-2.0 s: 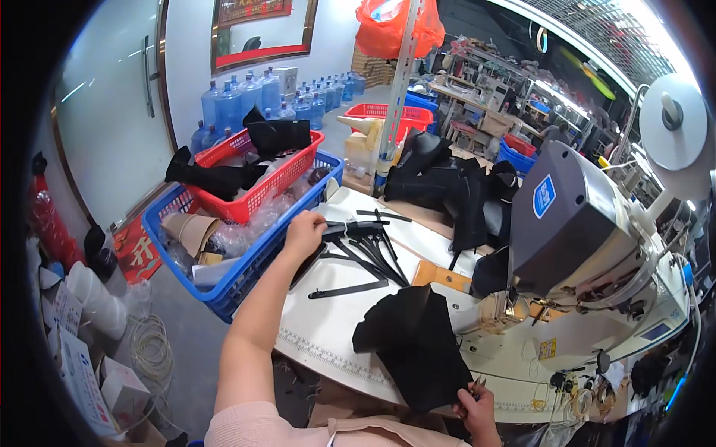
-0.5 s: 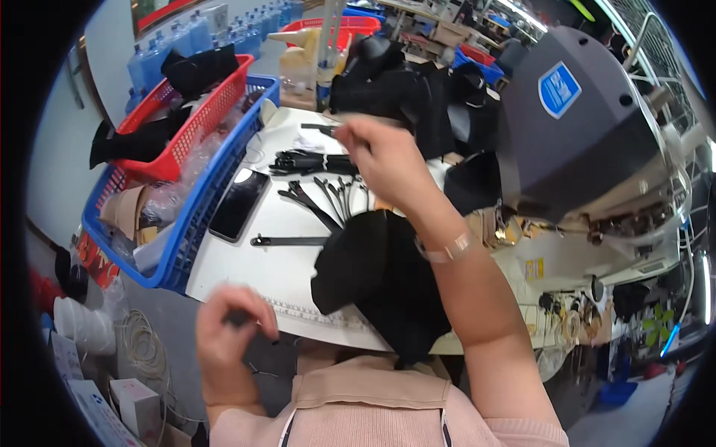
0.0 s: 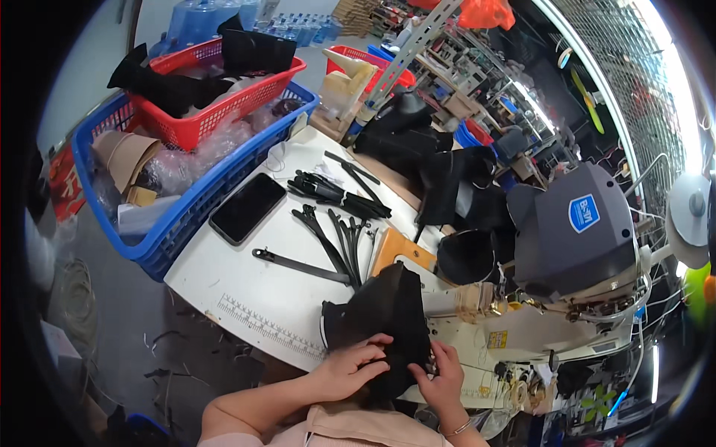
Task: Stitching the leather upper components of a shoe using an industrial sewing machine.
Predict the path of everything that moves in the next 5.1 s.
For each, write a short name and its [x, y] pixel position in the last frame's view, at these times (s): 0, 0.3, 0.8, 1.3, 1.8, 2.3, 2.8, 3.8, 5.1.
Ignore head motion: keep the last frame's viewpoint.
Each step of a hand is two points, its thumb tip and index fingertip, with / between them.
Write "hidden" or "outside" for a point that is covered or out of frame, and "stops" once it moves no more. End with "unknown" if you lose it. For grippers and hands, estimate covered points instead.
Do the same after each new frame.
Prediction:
black leather boot upper: [386, 326] [385, 333] [381, 312] [382, 302] [379, 305] [376, 306] [381, 295] [368, 346] [386, 277]
black leather strap: [318, 343] [344, 344] [376, 344] [399, 362] [397, 362] [397, 362] [383, 372] [408, 343] [406, 308]
thread snips: [432, 360] [431, 381] [424, 375] [420, 370] [417, 371] [419, 372] [426, 369] [440, 338] [442, 315]
left hand: [385, 370]/[385, 366] [380, 363]/[380, 360] [374, 347]/[378, 347] [389, 363]/[383, 360] [392, 361]/[384, 361] [393, 362]/[383, 362] [416, 341]/[419, 341] [406, 325]/[421, 295] [405, 261]/[402, 246]
right hand: [410, 366]/[428, 348] [411, 378]/[423, 368] [400, 382]/[409, 363] [399, 383]/[397, 363] [400, 383]/[395, 365] [401, 382]/[398, 364] [413, 368]/[411, 364] [426, 339]/[422, 336] [433, 301]/[427, 306]

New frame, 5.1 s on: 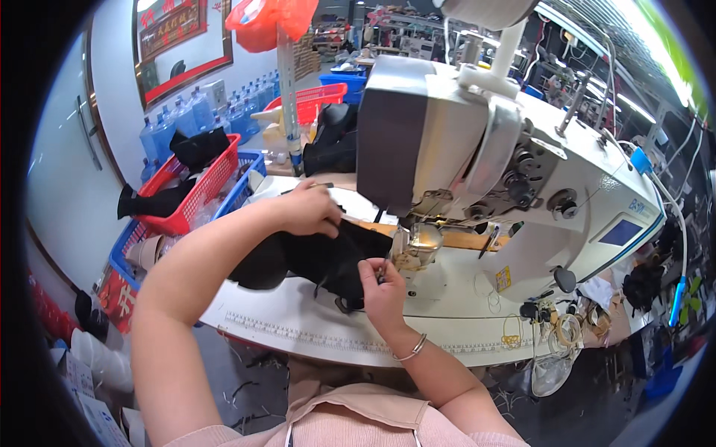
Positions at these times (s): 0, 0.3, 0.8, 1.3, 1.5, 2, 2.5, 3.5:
black leather boot upper: [315, 257] [351, 229] [334, 200] [354, 220] [357, 219] [355, 224] [353, 221] [347, 222]
black leather strap: [339, 276] [378, 253] hidden hidden hidden hidden hidden hidden
thread snips: [381, 273] [432, 263] [432, 266] [447, 251] [442, 247] [450, 245] [451, 245] [434, 276]
left hand: [331, 239]/[331, 230] [408, 194]/[416, 182] [375, 270]/[399, 231] [384, 260]/[403, 245] [388, 258]/[405, 245] [387, 260]/[404, 247] [388, 259]/[404, 246] [395, 258]/[405, 248]
right hand: [362, 262]/[363, 269] [411, 251]/[408, 259] [413, 248]/[406, 258] [427, 243]/[436, 238] [417, 242]/[418, 240] [435, 234]/[439, 244] [434, 239]/[439, 244] [411, 271]/[404, 259]

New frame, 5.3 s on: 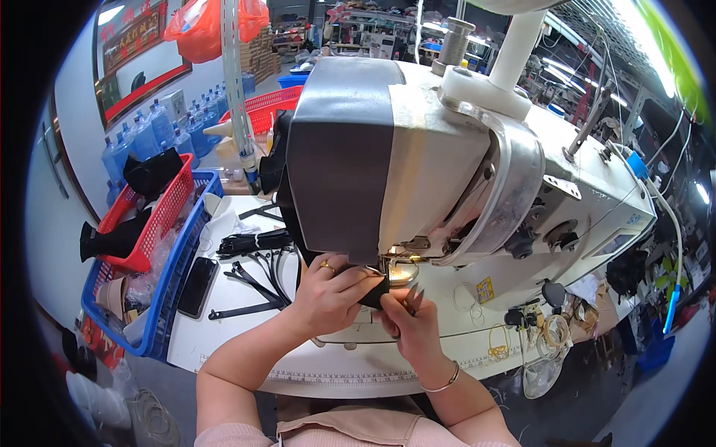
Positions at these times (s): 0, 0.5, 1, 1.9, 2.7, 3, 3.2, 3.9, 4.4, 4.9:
black leather boot upper: [300, 246] [302, 248] [304, 251] [308, 254] [319, 259] stops
thread snips: [412, 301] hidden hidden [458, 318] hidden hidden hidden hidden hidden hidden
left hand: [357, 297]/[378, 279] [356, 297]/[377, 279] [357, 292]/[374, 277] [355, 285]/[368, 274] [359, 284]/[368, 274] [360, 280]/[369, 272] [352, 279]/[355, 269] [355, 284]/[367, 277] [360, 285]/[370, 278] [365, 285]/[372, 276]
right hand: [387, 298]/[378, 295] [407, 290]/[406, 276] [404, 287]/[402, 278] [453, 316]/[457, 304] [655, 212]/[650, 216] [654, 209]/[649, 212] [654, 203]/[649, 208] [655, 210]/[650, 216] [657, 219]/[652, 215] [655, 220]/[649, 219]

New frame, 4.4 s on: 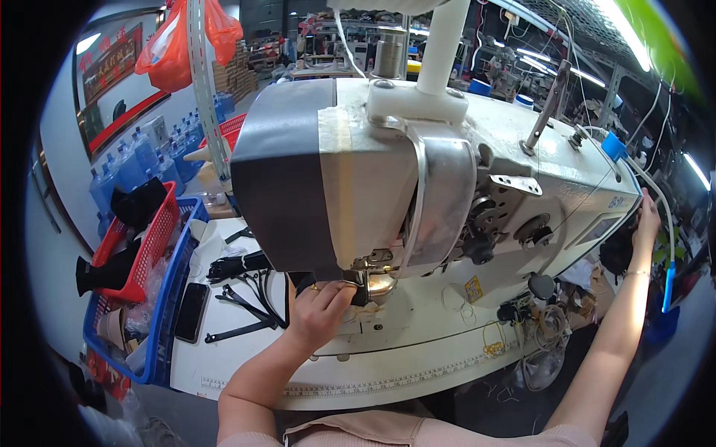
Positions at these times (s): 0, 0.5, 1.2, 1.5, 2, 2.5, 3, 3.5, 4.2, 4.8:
right hand: [645, 195]/[640, 192] [642, 197]/[636, 197] [587, 256]/[591, 255] [545, 280]/[543, 286] [544, 282]/[541, 287] [545, 283]/[541, 285] [600, 264]/[596, 262] [640, 199]/[637, 196] [632, 217]/[625, 211] [622, 225]/[615, 219]

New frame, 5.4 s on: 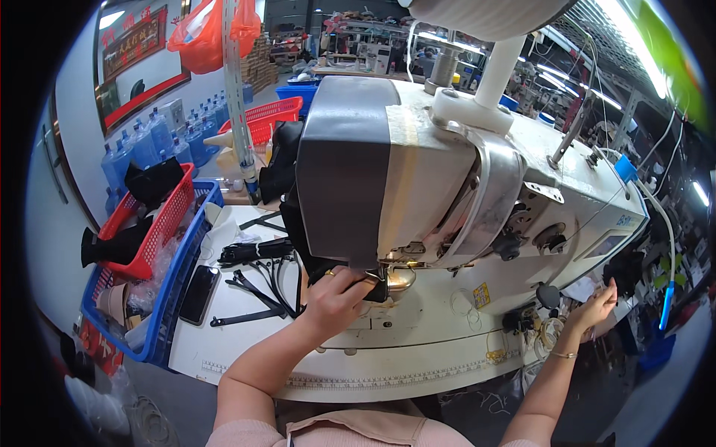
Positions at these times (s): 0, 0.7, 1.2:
black leather boot upper: [311, 264] [313, 258] [252, 277]
left hand: [354, 293]/[372, 283] [358, 290]/[366, 274] [223, 249]/[234, 245]
right hand: [613, 288]/[610, 280] [464, 337]/[463, 334] [301, 324]/[288, 294]

